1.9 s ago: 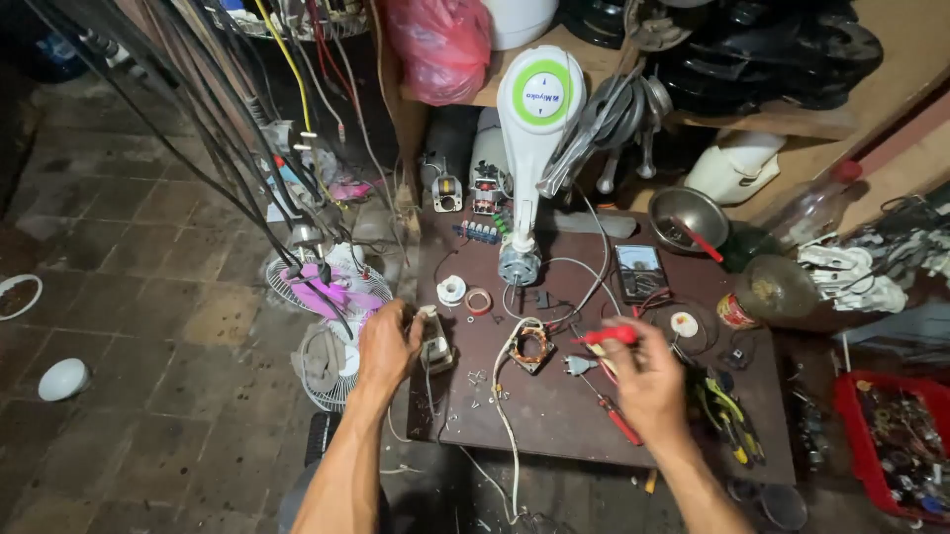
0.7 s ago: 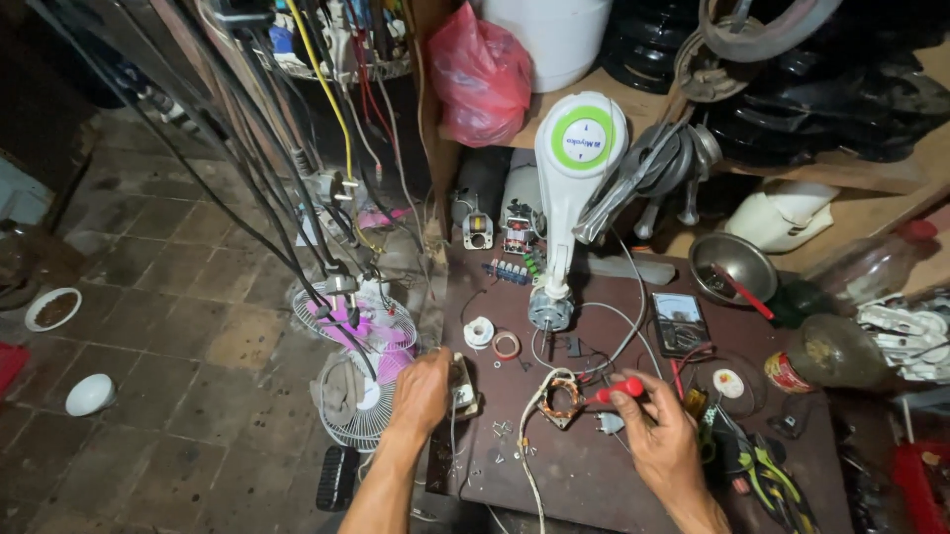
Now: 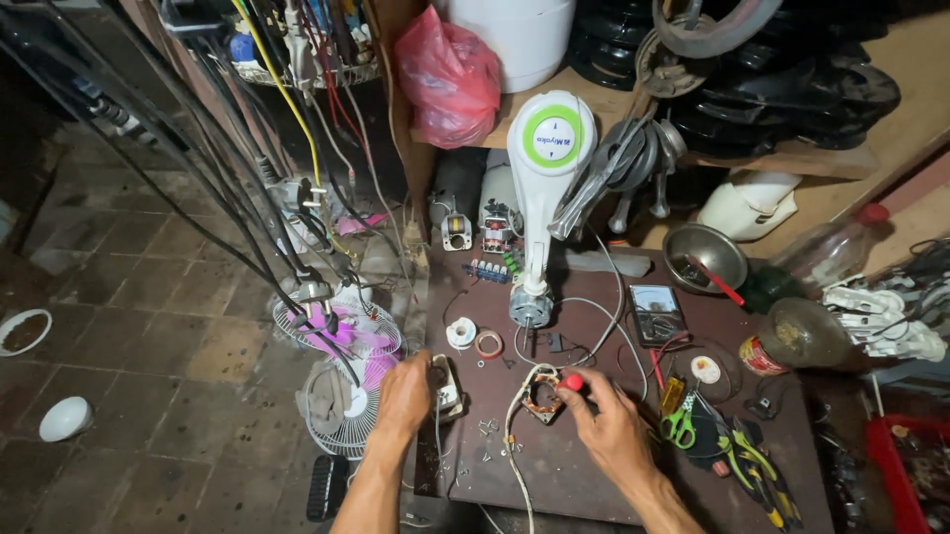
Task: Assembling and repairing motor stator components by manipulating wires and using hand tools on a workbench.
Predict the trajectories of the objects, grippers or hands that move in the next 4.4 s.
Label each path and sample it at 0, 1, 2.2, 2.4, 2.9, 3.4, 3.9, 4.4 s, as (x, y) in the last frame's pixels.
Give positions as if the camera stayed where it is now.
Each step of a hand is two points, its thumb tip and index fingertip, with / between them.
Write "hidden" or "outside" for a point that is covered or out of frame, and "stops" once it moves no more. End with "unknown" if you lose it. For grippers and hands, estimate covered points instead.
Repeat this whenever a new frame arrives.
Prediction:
left hand: (401, 379)/(430, 361) (420, 368)/(436, 370) (435, 370)/(429, 372) stops

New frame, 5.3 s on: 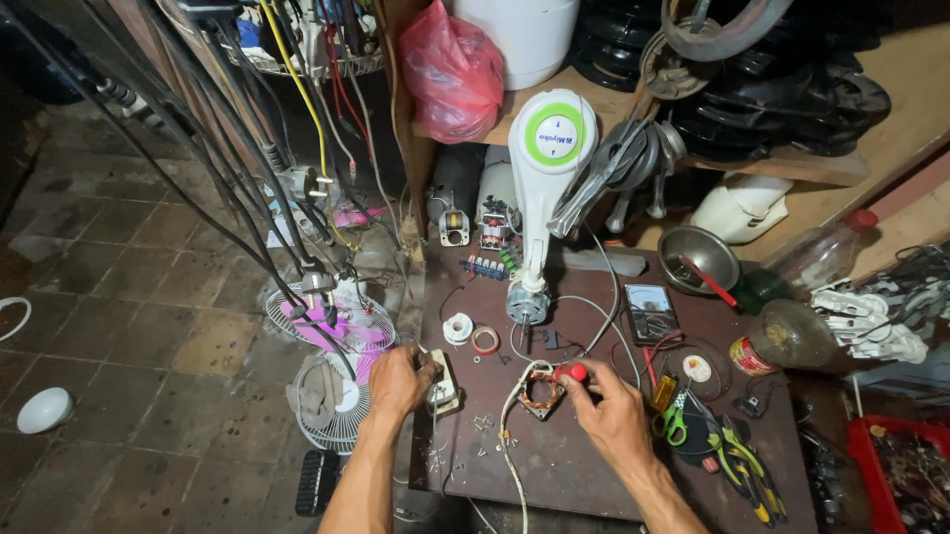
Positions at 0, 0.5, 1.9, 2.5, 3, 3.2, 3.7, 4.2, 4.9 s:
red screwdriver: (572, 372) (572, 373) (567, 382) (560, 386) (559, 384) (558, 383) (565, 377) (567, 377) (682, 364)
white power plug with cord: (433, 366) (433, 368) (432, 366) (433, 366) (432, 368) (432, 368) (435, 366) (435, 365) (412, 361)
left hand: (434, 368)/(426, 371) (432, 368)/(426, 370) (428, 368)/(425, 370) (433, 367)/(425, 372) (429, 368)/(424, 375) (430, 367)/(424, 374) (424, 364)/(424, 377) (410, 371)/(427, 369) (401, 363)/(393, 376)
right hand: (567, 384)/(571, 367) (567, 385)/(573, 369) (558, 396)/(568, 380) (550, 399)/(558, 378) (554, 396)/(560, 378) (554, 396)/(561, 377) (559, 388)/(565, 374) (559, 389)/(567, 372) (711, 366)/(719, 369)

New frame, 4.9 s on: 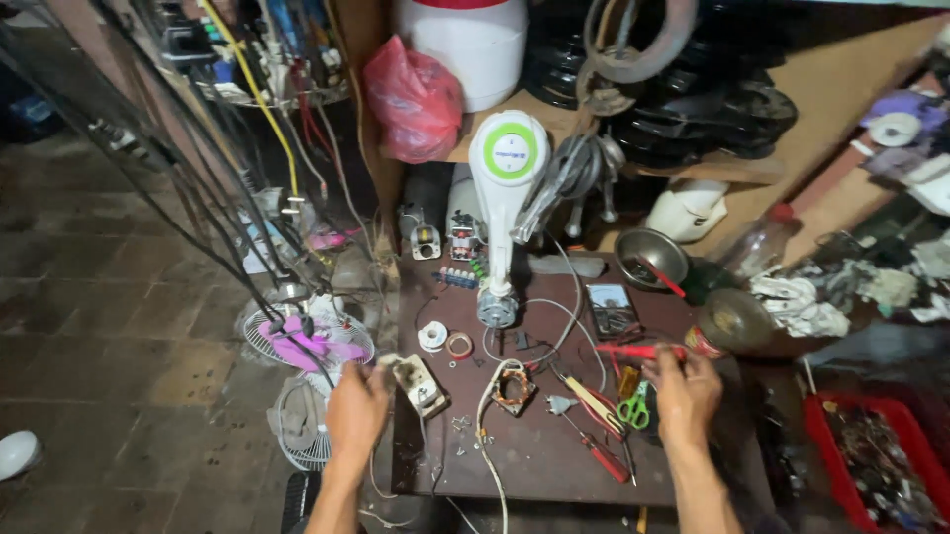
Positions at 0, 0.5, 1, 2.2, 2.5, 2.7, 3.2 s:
red screwdriver: (638, 352) (645, 383) (650, 409) stops
white power plug with cord: (389, 365) (416, 497) outside outside outside outside outside
left hand: (378, 368)/(371, 381) (397, 530)/(393, 514) outside outside outside outside outside
right hand: (661, 350)/(669, 352) (667, 393)/(670, 389) (672, 409)/(677, 408) outside outside outside outside

